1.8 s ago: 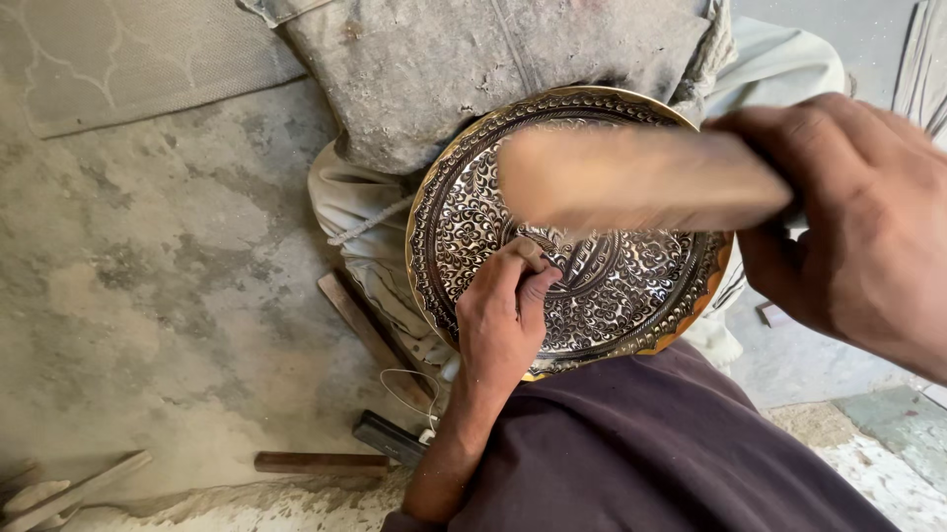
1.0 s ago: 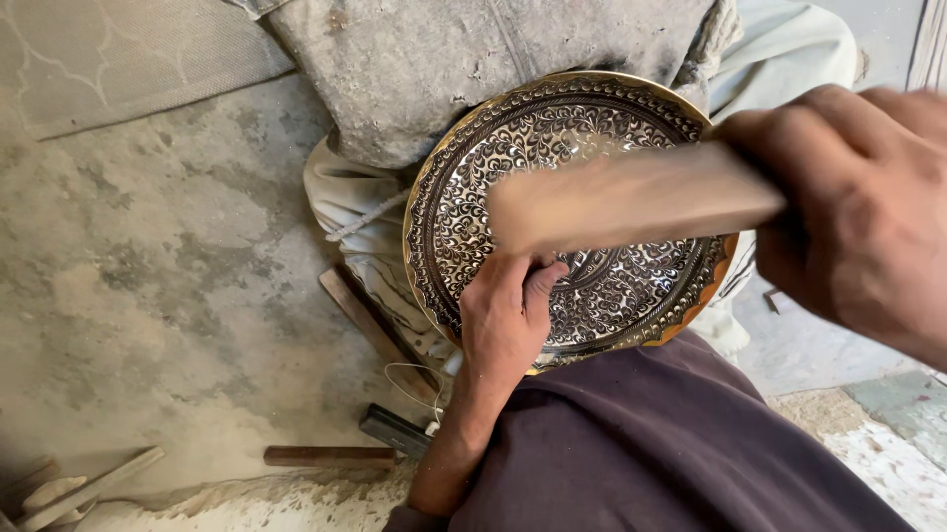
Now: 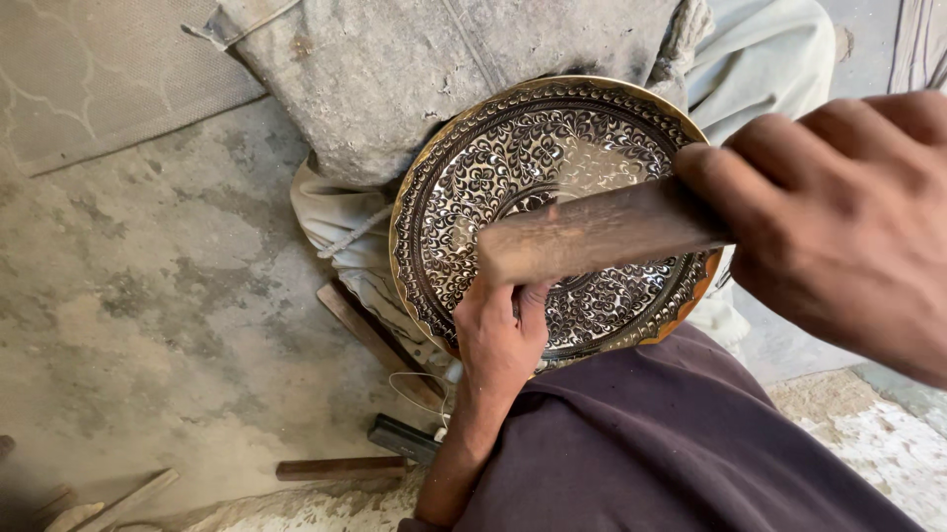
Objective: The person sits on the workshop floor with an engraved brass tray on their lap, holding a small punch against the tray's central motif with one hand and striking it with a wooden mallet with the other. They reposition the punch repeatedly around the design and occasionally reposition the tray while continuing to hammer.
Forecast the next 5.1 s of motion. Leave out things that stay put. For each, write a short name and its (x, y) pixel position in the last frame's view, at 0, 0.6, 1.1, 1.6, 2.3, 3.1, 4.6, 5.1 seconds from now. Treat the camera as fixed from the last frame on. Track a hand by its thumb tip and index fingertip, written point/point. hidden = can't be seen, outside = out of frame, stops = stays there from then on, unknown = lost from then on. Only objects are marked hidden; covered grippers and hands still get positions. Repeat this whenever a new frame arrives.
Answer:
wooden mallet: (688, 211) (626, 207) (594, 206) (622, 217) (707, 277) (773, 335) (682, 259) (693, 270)
small punch: (507, 273) (475, 289) (478, 286) (486, 290) (534, 272) (595, 303) (494, 299) (496, 293)
left hand: (551, 273)/(528, 258) (503, 280)/(481, 271) (502, 285)/(480, 284) (503, 290)/(485, 286) (537, 293)/(550, 262) (542, 305)/(591, 297) (506, 313)/(496, 284) (504, 313)/(499, 277)
right hand: (743, 210)/(699, 158) (694, 210)/(631, 136) (553, 204)/(544, 152) (629, 211)/(621, 169) (754, 309)/(735, 247) (739, 342)/(779, 305) (736, 282)/(695, 220) (713, 284)/(699, 229)

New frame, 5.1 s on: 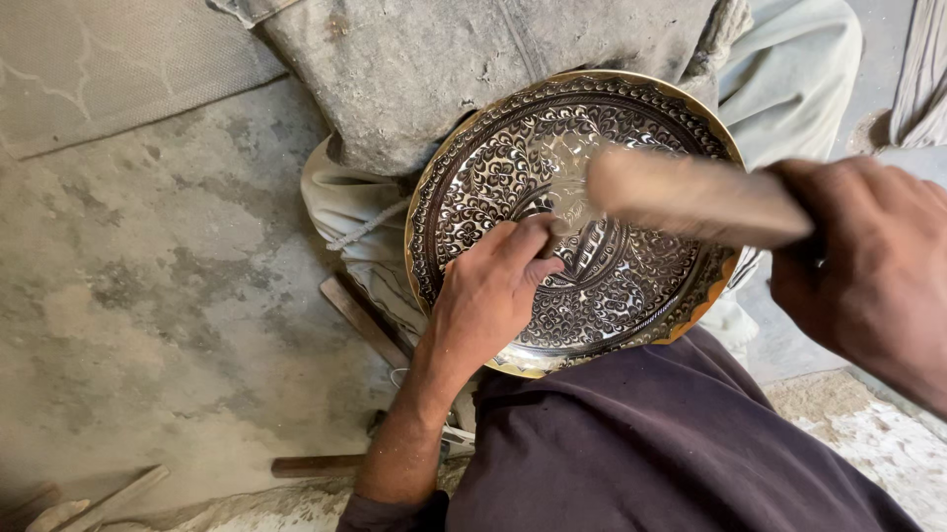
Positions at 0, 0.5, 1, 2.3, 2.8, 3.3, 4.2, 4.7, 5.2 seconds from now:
wooden mallet: (762, 210) (746, 219) (853, 154) (766, 222) (691, 169) (661, 199) (780, 324) (787, 285) (734, 212)
small punch: (552, 239) (556, 248) (546, 246) (517, 245) (484, 259) (502, 269) (626, 285) (580, 256) (497, 251)
left hand: (559, 260)/(557, 223) (559, 264)/(560, 225) (557, 266)/(549, 226) (542, 258)/(525, 239) (517, 266)/(491, 261) (528, 275)/(503, 263) (584, 270)/(627, 266) (561, 281)/(587, 245) (525, 261)/(500, 242)
right hand: (781, 225)/(774, 165) (800, 237)/(769, 186) (762, 226)/(816, 142) (823, 251)/(797, 187) (735, 202)/(712, 108) (701, 203)/(655, 137) (743, 350)/(783, 308) (760, 307)/(807, 248) (771, 238)/(758, 160)

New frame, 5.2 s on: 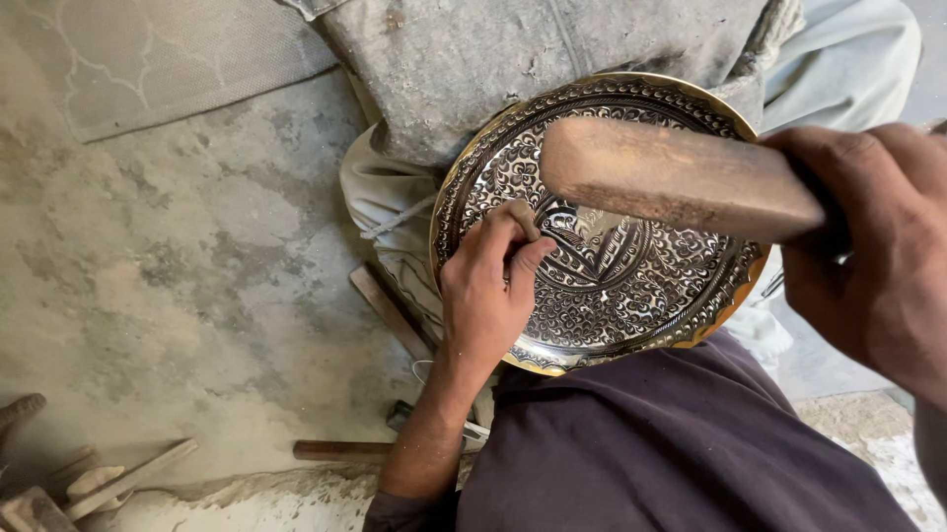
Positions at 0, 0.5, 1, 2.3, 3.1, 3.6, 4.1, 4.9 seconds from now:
wooden mallet: (755, 189) (719, 150) (734, 148) (741, 131) (745, 190) outside outside outside
small punch: (527, 223) (532, 219) (520, 223) (514, 221) (515, 243) (468, 429) (675, 470) (679, 164)
engraved brass tray: (599, 223) (599, 223) (599, 223) (599, 223) (599, 223) (599, 223) (599, 223) (664, 233)
left hand: (552, 234)/(530, 215) (551, 238)/(530, 208) (541, 237)/(522, 212) (539, 236)/(515, 219) (543, 255)/(518, 249) (511, 423)/(462, 405) (724, 476)/(679, 449) (717, 176)/(684, 166)
right hand: (790, 216)/(779, 138) (764, 187)/(726, 97) (728, 204)/(734, 109) (717, 175)/(686, 106) (793, 190)/(751, 129) (905, 233)/(933, 215) outside outside

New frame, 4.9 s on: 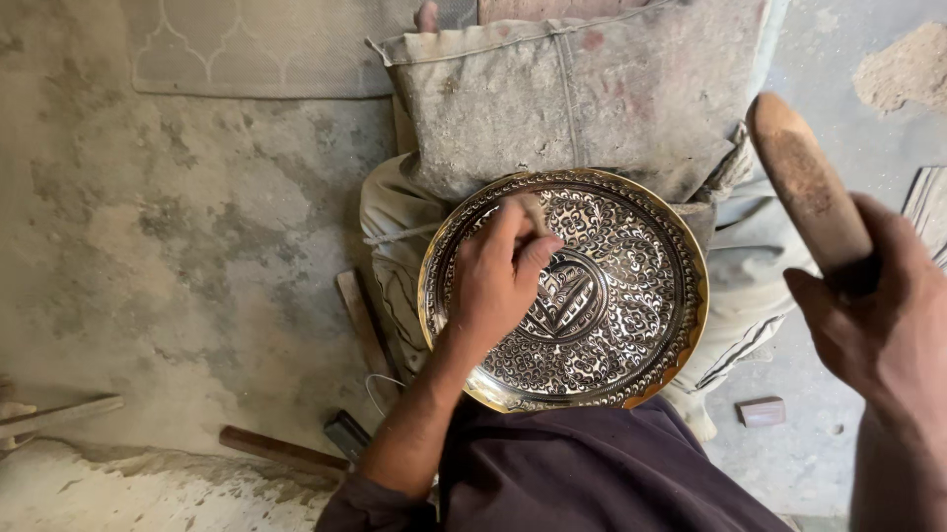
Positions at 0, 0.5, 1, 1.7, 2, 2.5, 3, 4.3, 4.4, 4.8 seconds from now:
wooden mallet: (832, 229) (648, 143) (740, 153) (721, 162) (750, 182) (722, 227) (748, 202) (740, 187) (688, 187) (727, 177)
small punch: (537, 219) (504, 220) (497, 219) (551, 213) (569, 217) (577, 220) (560, 218) (544, 214) (541, 211) (533, 210)
engraved brass tray: (562, 290) (540, 276) stops
left hand: (560, 234)/(542, 222) (535, 227)/(515, 221) (524, 225)/(504, 209) (554, 234)/(557, 196) (561, 240)/(570, 204) (554, 233)/(573, 205) (556, 241)/(563, 204) (547, 237)/(545, 202) (547, 235)/(543, 202) (540, 231)/(530, 202)
right hand: (789, 271)/(846, 201) (731, 162)/(674, 79) (762, 177)/(740, 110) (746, 183)/(720, 127) (741, 231)/(720, 177) (739, 249)/(722, 197) (746, 235)/(724, 190) (738, 208)/(702, 155) (740, 205)/(702, 150) (731, 199)/(691, 146)

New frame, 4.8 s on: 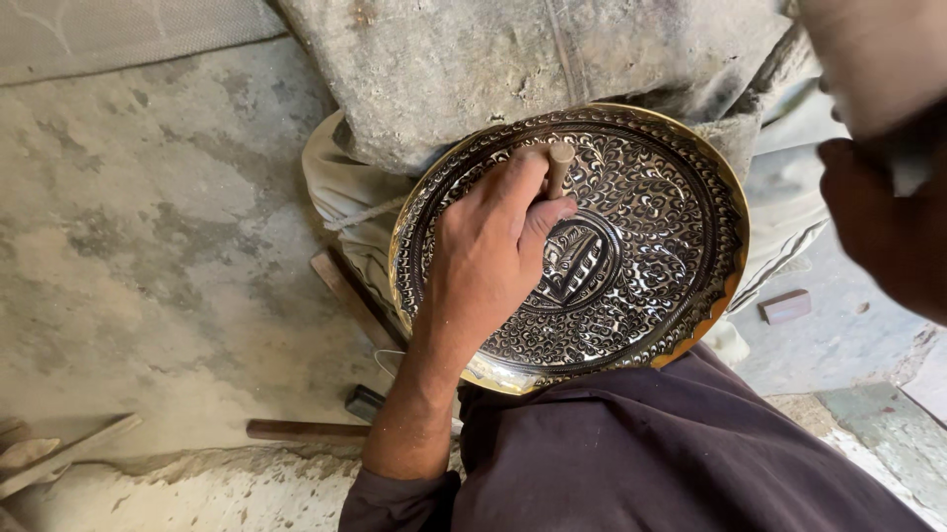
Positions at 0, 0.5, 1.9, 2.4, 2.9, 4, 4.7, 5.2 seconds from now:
wooden mallet: (888, 74) (785, 83) outside (731, 34) outside (736, 11) outside outside
small punch: (558, 170) (548, 172) (523, 169) (522, 166) (514, 167) (512, 166) (651, 151) (667, 168)
left hand: (573, 199)/(552, 159) (568, 198)/(546, 164) (547, 190)/(522, 164) (548, 187)/(522, 159) (543, 187)/(515, 163) (545, 190)/(514, 178) (641, 188)/(659, 118) (626, 188)/(680, 152)
right hand: (885, 108)/(825, 27) (901, 100)/(826, 17) (875, 68)/outside (844, 44)/outside (842, 38)/outside (868, 33)/outside (853, 259)/(936, 223) (941, 215)/outside

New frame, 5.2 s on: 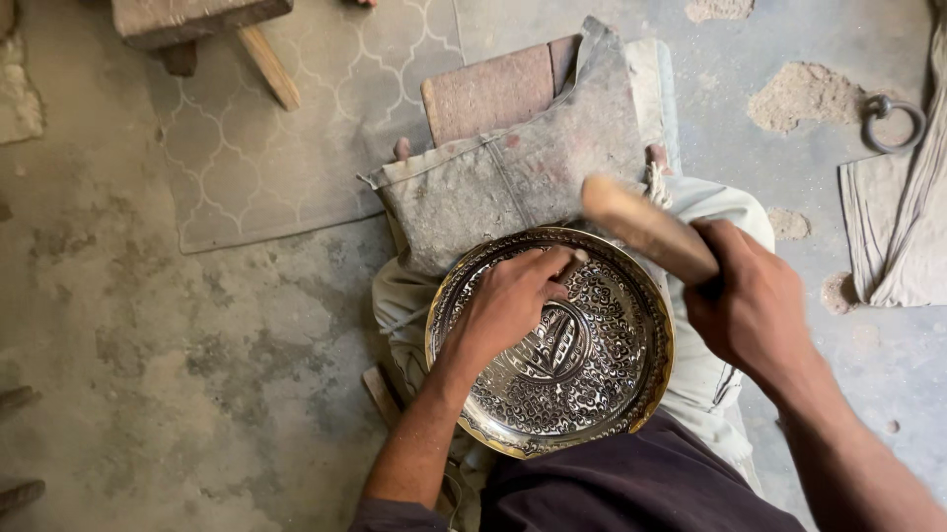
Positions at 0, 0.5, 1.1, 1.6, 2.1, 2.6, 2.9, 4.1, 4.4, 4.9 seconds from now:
wooden mallet: (688, 254) (634, 258) (642, 244) (745, 284) (728, 309) (728, 275) (725, 278) (716, 188) (696, 212) (692, 215)
small punch: (571, 267) (505, 298) (521, 312) (572, 277) (581, 277) (494, 297) (492, 287) (548, 260) stops
left hand: (554, 280)/(575, 259) (537, 305)/(519, 306) (543, 307)/(529, 314) (579, 295)/(571, 269) (576, 292)/(580, 273) (511, 302)/(501, 289) (520, 298)/(498, 278) (546, 284)/(544, 253) stops
right hand: (692, 274)/(689, 233) (602, 280)/(596, 234) (580, 279)/(574, 240) (724, 272)/(706, 250) (729, 316)/(722, 285) (697, 286)/(727, 266) (693, 289)/(724, 265) (687, 245)/(695, 192) (687, 258)/(683, 218) (685, 265)/(681, 219)

